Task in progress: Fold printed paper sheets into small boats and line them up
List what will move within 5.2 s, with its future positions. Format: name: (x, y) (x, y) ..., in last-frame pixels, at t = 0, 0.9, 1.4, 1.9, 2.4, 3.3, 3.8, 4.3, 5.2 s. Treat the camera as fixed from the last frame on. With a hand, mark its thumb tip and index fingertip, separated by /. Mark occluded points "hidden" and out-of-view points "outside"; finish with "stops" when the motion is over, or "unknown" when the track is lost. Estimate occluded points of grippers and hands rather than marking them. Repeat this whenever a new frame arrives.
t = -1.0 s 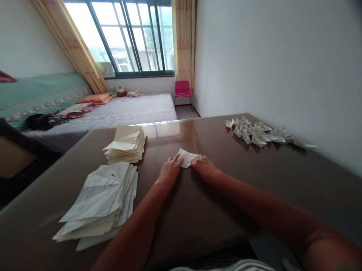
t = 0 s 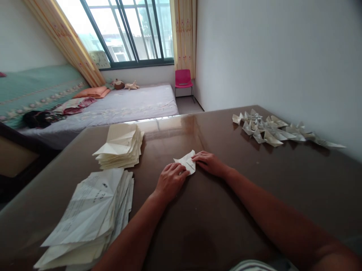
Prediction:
left hand: (188, 176)/(191, 173) (184, 168)/(183, 167) (184, 165)/(182, 167) (184, 166)/(184, 164) (186, 166)/(187, 162) (185, 174)/(192, 166) (184, 177)/(193, 167) (188, 177)/(194, 167) (187, 173)/(190, 166)
right hand: (197, 163)/(191, 162) (197, 168)/(191, 165) (196, 174)/(191, 171) (196, 173)/(193, 174) (196, 173)/(194, 175) (198, 179)/(194, 176) (198, 176)/(194, 174) (199, 176)/(193, 172) (197, 171)/(194, 168)

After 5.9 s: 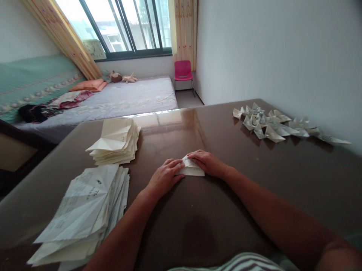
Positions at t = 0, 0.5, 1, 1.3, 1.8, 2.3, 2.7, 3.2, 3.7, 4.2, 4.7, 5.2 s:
left hand: (184, 176)/(186, 166) (184, 172)/(185, 166) (185, 169)/(185, 168) (186, 171)/(187, 167) (182, 164)/(181, 168) (180, 162)/(177, 165) (181, 164)/(184, 156) (186, 172)/(191, 164) (183, 172)/(191, 164) (179, 172)/(183, 167) (183, 173)/(189, 164) (179, 172)/(183, 166)
right hand: (195, 160)/(187, 159) (197, 173)/(189, 161) (194, 168)/(189, 160) (196, 164)/(192, 165) (198, 159)/(198, 161) (197, 157)/(200, 158) (197, 157)/(200, 158) (197, 157)/(200, 157) (196, 169)/(192, 166) (205, 165)/(203, 165) (195, 169)/(191, 165) (207, 159)/(207, 160)

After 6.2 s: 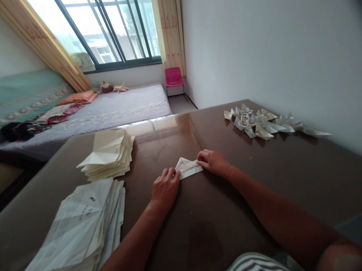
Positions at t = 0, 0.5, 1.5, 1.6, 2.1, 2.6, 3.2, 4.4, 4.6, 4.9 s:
left hand: (178, 178)/(179, 174) (183, 178)/(182, 174) (183, 178)/(183, 174) (183, 178)/(184, 174) (180, 177)/(179, 168) (182, 178)/(185, 177) (187, 179)/(190, 172) (194, 180)/(198, 170) stops
right hand: (197, 162)/(199, 162) (195, 168)/(196, 163) (192, 165)/(194, 163) (190, 163)/(192, 162) (189, 173)/(180, 166) (193, 178)/(184, 177) (198, 156)/(199, 154) (199, 167)/(200, 166) (198, 167)/(198, 166) (198, 170)/(196, 163)

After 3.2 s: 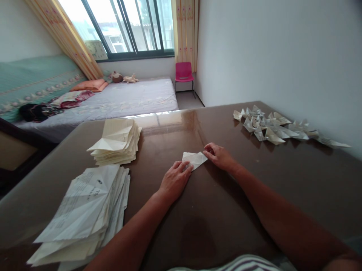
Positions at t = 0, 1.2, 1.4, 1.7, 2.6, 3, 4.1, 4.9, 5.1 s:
left hand: (190, 174)/(194, 167) (197, 176)/(202, 167) (196, 176)/(202, 166) (196, 175)/(203, 165) (195, 175)/(202, 164) (196, 174)/(200, 164) (179, 165)/(174, 162) (177, 164)/(177, 158) (176, 164)/(177, 155)
right hand: (203, 153)/(204, 151) (203, 163)/(204, 163) (202, 164)/(203, 163) (202, 166)/(200, 160) (213, 164)/(202, 165) (217, 168)/(201, 165) (203, 171)/(197, 167) stops

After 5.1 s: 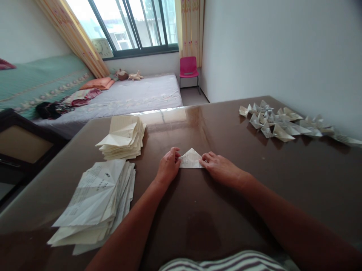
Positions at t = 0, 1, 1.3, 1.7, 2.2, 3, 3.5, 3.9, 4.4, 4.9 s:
left hand: (179, 160)/(180, 151) (183, 168)/(189, 161) (183, 171)/(189, 163) (178, 168)/(184, 161) (182, 170)/(185, 163) (181, 162)/(184, 163) (182, 157)/(182, 159) (182, 157)/(181, 159) (182, 156)/(181, 156) (191, 168)/(197, 161)
right hand: (206, 167)/(200, 163) (206, 167)/(199, 163) (205, 168)/(202, 167) (204, 169)/(202, 162) (205, 167)/(202, 165) (205, 161)/(204, 162) (204, 156)/(205, 157) stops

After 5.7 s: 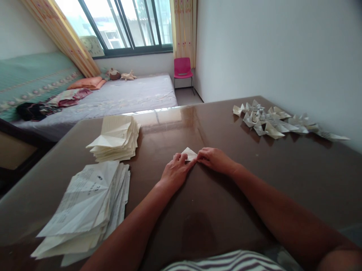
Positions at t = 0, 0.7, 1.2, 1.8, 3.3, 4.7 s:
folded printed paper sheet: (188, 154) (191, 155) (196, 155) (195, 154) (195, 158) (196, 163)
left hand: (188, 167)/(199, 159) (189, 167)/(197, 160) (193, 162)/(190, 162) (191, 159)/(192, 157) (193, 153)/(195, 146) (195, 162)/(202, 157)
right hand: (199, 160)/(199, 161) (205, 159)/(204, 158) (205, 152)/(204, 152) (205, 151)/(203, 152) (202, 151)/(202, 156) (205, 158)/(203, 157)

